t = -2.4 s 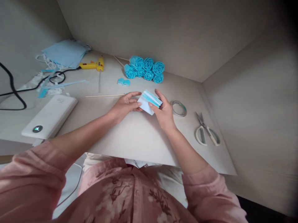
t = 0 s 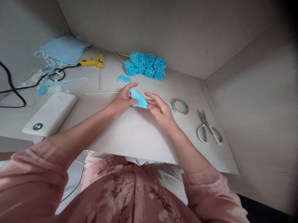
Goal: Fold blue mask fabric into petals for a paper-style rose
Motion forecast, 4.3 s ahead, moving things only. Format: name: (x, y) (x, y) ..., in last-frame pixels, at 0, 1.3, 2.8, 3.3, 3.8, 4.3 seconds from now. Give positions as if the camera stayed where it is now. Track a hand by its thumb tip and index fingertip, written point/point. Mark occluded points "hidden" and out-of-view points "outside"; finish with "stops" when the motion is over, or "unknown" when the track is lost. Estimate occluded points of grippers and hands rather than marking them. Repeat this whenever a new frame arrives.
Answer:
stack of blue mask fabric squares: (139, 100) (144, 103) (142, 94) (148, 105) (145, 99) (143, 101)
left hand: (141, 102)/(139, 85) (145, 102)/(144, 105) (144, 98)/(142, 99) (148, 106)/(149, 106) (147, 101)/(145, 102) (144, 101)/(140, 102)
right hand: (148, 105)/(143, 95) (142, 108)/(142, 97) (160, 92)/(154, 98) (150, 99)/(149, 104) (148, 102)/(148, 101) (146, 105)/(146, 96)

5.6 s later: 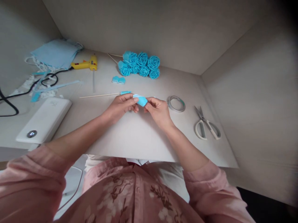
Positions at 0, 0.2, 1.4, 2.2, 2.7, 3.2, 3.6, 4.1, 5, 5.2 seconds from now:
left hand: (140, 99)/(138, 102) (140, 101)/(138, 101) (138, 100)/(139, 89) (136, 98)/(136, 95) (133, 92)/(136, 92) (137, 99)/(136, 93) (132, 96)/(134, 92) (140, 99)/(140, 97) (140, 107)/(144, 99) (139, 105)/(142, 100)
right hand: (145, 104)/(141, 103) (145, 104)/(140, 102) (147, 102)/(149, 106) (144, 103)/(144, 108) (143, 102)/(142, 110) (142, 104)/(144, 112) (143, 101)/(142, 108) (144, 100)/(144, 105) (142, 101)/(144, 108) (141, 100)/(142, 109)

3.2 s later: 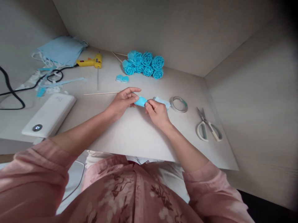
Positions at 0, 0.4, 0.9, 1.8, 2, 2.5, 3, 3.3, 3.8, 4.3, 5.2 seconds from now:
stack of blue mask fabric squares: (141, 102) (143, 98) (148, 96) (145, 101) (142, 101) (140, 97) (143, 97) (143, 96) (142, 98) (145, 97) (144, 98)
left hand: (141, 98)/(140, 92) (136, 95)/(138, 91) (144, 98)/(144, 96) (143, 106)/(148, 98) (142, 104)/(146, 99) (144, 99)/(141, 94) (143, 97)/(143, 93) (138, 90)/(141, 92) (142, 99)/(141, 94) (139, 95)/(140, 90) (140, 96)/(139, 99)
right hand: (146, 103)/(147, 112) (146, 100)/(145, 108) (148, 99)/(147, 105) (145, 100)/(148, 107) (145, 99)/(146, 108) (146, 100)/(146, 97) (145, 101)/(147, 99) (146, 101)/(148, 98) (148, 100)/(147, 100) (150, 100)/(148, 94) (148, 100)/(146, 97)

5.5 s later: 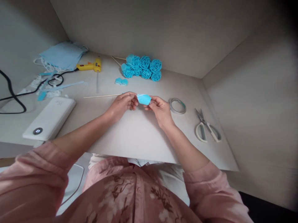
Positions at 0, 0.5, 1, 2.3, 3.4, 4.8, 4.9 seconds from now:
stack of blue mask fabric squares: (144, 99) (140, 102) (141, 101) (140, 99) (141, 102) stops
left hand: (135, 96)/(137, 98) (143, 102)/(137, 103) (138, 95)/(136, 103) (140, 99)/(141, 93) (138, 101)/(139, 94) stops
right hand: (147, 101)/(146, 99) (145, 104)/(142, 102) (144, 102)/(143, 101) (146, 100)/(144, 100) (139, 111)/(141, 91) (144, 102)/(143, 94) (143, 102)/(143, 94)

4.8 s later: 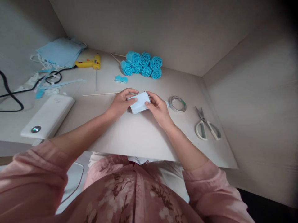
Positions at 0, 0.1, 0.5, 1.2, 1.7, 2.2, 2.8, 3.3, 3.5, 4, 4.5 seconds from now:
stack of blue mask fabric squares: (140, 103) (140, 102) (142, 98) (136, 101) (136, 102) (139, 104) (140, 104) (139, 103) (136, 104) (137, 96) (138, 98)
stack of blue mask fabric squares: (167, 104) (167, 104) (167, 104) (167, 104) (158, 104) (154, 111) (156, 112) (154, 113) stops
left hand: (139, 99)/(138, 94) (138, 98)/(137, 92) (139, 99)/(135, 88) (132, 101)/(133, 88) (131, 96)/(134, 89) (137, 101)/(140, 101) (134, 105)/(142, 105) (133, 106)/(137, 111) (131, 98)/(136, 97) (133, 99)/(137, 85) (136, 102)/(138, 88)
right hand: (144, 100)/(143, 92) (144, 100)/(143, 92) (147, 97)/(150, 87) (165, 91)/(161, 88) (155, 109)/(156, 104) (156, 114)/(153, 114) (157, 105)/(153, 105) (141, 105)/(140, 99) (141, 107)/(140, 103) (138, 103)/(140, 97) (141, 103)/(141, 95)

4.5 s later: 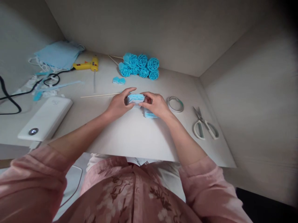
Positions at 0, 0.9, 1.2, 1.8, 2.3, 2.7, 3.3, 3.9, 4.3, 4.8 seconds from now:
stack of blue mask fabric squares: (136, 98) (132, 97) (135, 97) (136, 102) (136, 104) (134, 102) (130, 98) (130, 98) (130, 98) hidden
stack of blue mask fabric squares: (150, 113) (150, 113) (150, 113) (150, 113) (153, 114) (155, 111) (154, 109) (157, 110) (149, 106) (147, 99)
left hand: (134, 103)/(135, 89) (133, 96)/(132, 89) (132, 95)/(130, 86) (132, 106)/(138, 109) (136, 105)/(140, 103) (149, 108)/(150, 90) (145, 112)/(148, 95) (150, 111)/(146, 111) (150, 105)/(151, 103) (147, 102)/(149, 99)
right hand: (139, 104)/(138, 96) (141, 99)/(142, 100) (142, 97)/(142, 98) (149, 95)/(146, 90) (154, 113)/(153, 110) (152, 109)/(154, 105) (150, 117)/(151, 98) (156, 108)/(157, 93) (155, 99)/(151, 88) (156, 101)/(156, 99)

